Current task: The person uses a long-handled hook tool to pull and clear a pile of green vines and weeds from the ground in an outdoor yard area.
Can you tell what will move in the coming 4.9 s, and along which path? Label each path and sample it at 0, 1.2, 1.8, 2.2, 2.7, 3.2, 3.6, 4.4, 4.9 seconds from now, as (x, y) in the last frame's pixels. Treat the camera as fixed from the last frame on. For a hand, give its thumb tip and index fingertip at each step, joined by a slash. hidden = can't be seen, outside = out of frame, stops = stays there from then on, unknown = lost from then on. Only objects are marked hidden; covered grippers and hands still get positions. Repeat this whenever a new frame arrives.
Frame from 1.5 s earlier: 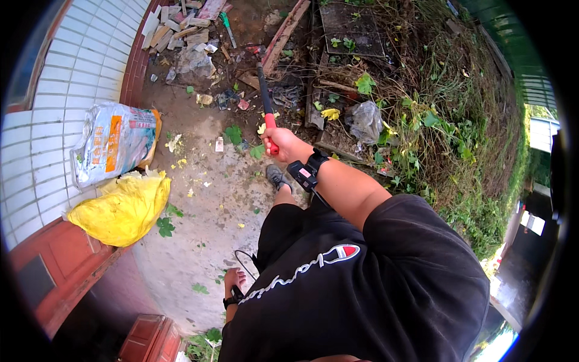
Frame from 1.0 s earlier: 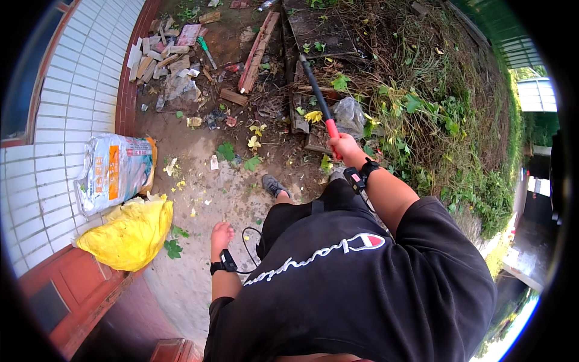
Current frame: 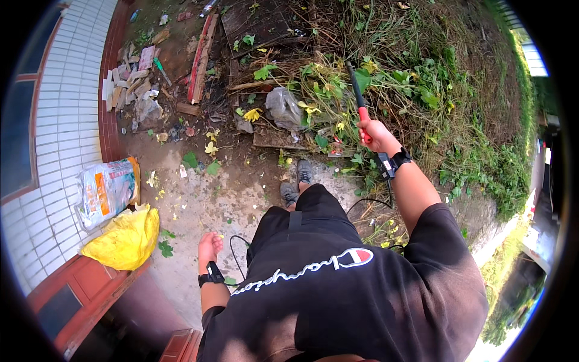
hook tool with black shaft and red grip: (357, 94) (439, 170) (467, 234) (455, 174) (399, 114) (332, 97) (330, 88) (306, 71) (296, 70)
tangle of green vines and weeds: (362, 91) (363, 112) (373, 118) stops
crumpled gray plastic sheet: (284, 109) (324, 125) (305, 90) stops
left hand: (211, 234)/(215, 233) (263, 247)/(264, 247) (309, 232)/(308, 233) (274, 251)/(274, 251) (247, 262)/(248, 262) (242, 255)/(243, 254) (246, 259)/(248, 259) (242, 242)/(244, 241) (212, 217)/(214, 218)
right hand: (357, 124)/(360, 127) (452, 213)/(453, 208) (456, 248)/(456, 251) (433, 201)/(434, 202) (376, 149)/(382, 149) (340, 133)/(343, 134) (343, 118)/(348, 120) (331, 94)/(337, 94) (322, 86)/(328, 86)

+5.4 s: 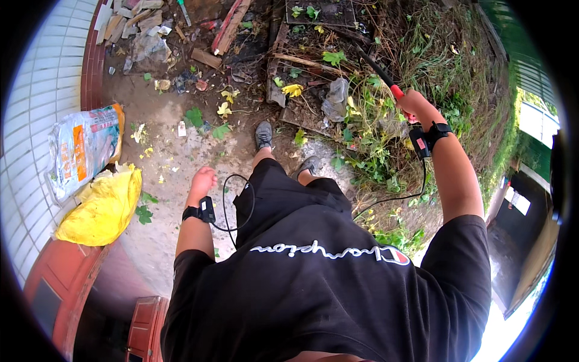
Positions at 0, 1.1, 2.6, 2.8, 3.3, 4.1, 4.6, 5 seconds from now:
hook tool with black shaft and red grip: (382, 74) (428, 153) (405, 241) (417, 222) (443, 152) (421, 203) (414, 209) (418, 215)
tangle of green vines and weeds: (389, 127) (410, 134) (449, 222) (449, 222) (449, 222) (446, 200) (437, 211) (434, 204)
left hand: (212, 171)/(214, 171) (221, 152)/(222, 153) (277, 214)/(273, 216) (280, 197)/(277, 197) (438, 179)/(434, 172) (312, 248)/(309, 248) (308, 263)/(308, 263) (322, 265)/(319, 265)
right hand: (399, 105)/(403, 108) (445, 208)/(446, 206) (386, 244)/(384, 246) (395, 234)/(393, 236) (433, 176)/(432, 180) (418, 225)/(420, 223) (406, 225)/(407, 221) (410, 231)/(408, 228)

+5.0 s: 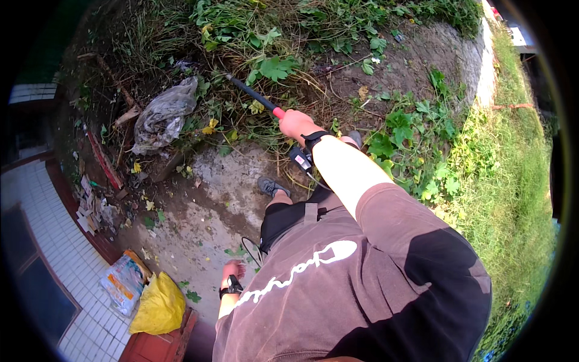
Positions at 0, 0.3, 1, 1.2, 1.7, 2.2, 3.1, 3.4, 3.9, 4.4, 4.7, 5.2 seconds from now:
hook tool with black shaft and red grip: (260, 99) (296, 75) (290, 62) (304, 55) outside (426, 0) (376, 119) (355, 109) (392, 11) outside outside (424, 17)
tangle of green vines and weeds: (253, 63) (274, 39) (279, 12) (274, 6) (315, 5) (374, 12) (346, 42) (346, 42) (361, 15) (400, 3) (398, 9) (387, 17)
left hand: (237, 260)/(240, 261) (252, 154)/(256, 155) (302, 63)/(305, 65) (313, 53)/(315, 54) outside (435, 5)/(435, 5) (375, 108)/(380, 109) (356, 97)/(359, 98) (400, 8)/(401, 9) (447, 2)/(447, 3) (431, 7)/(432, 11) (444, 111)/(447, 112)
right hand: (286, 122)/(290, 121) (328, 94)/(327, 93) (424, 46)/(421, 46) (471, 80)/(469, 80) (461, 43)/(460, 44) (462, 33)/(463, 36) (470, 42)/(470, 43) (461, 35)/(460, 37) (451, 24)/(449, 27) (458, 6)/(459, 9) (440, 7)/(440, 7) (443, 18)/(442, 18)

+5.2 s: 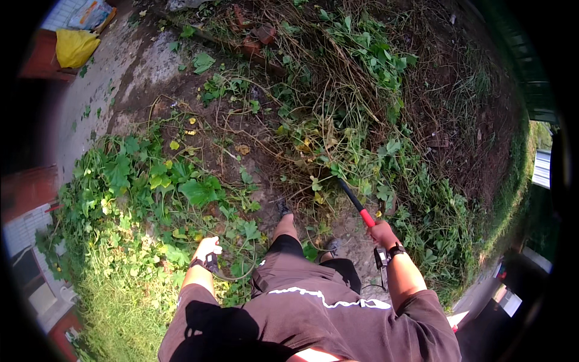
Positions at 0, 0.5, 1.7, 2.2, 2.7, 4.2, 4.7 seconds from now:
hook tool with black shaft and red grip: (355, 200) (375, 195) (374, 221) (374, 224) (356, 259) (267, 118) (261, 129)
tangle of green vines and weeds: (335, 149) (332, 160) (345, 164) (355, 158) stops
left hand: (217, 236)/(220, 243) (250, 245)/(251, 247) (234, 290)/(236, 291) (193, 248)/(196, 249) (183, 189)/(185, 190) (217, 153)/(215, 153) (220, 153)/(219, 154)
right hand: (368, 234)/(369, 232) (372, 230)/(373, 228) (386, 242)/(389, 238) (394, 251)/(395, 245) (378, 264)/(381, 261) (262, 148)/(267, 145) (260, 155)/(264, 154)

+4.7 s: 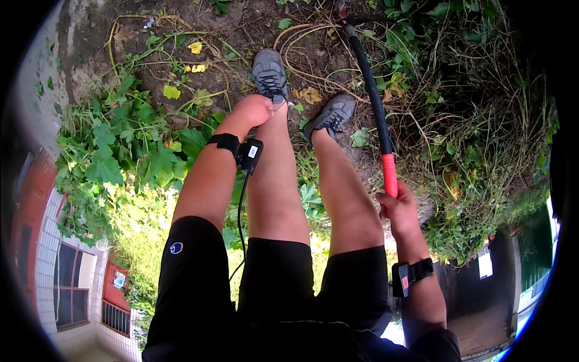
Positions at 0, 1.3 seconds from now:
left hand: (270, 114)/(266, 112) (123, 257)/(124, 242)

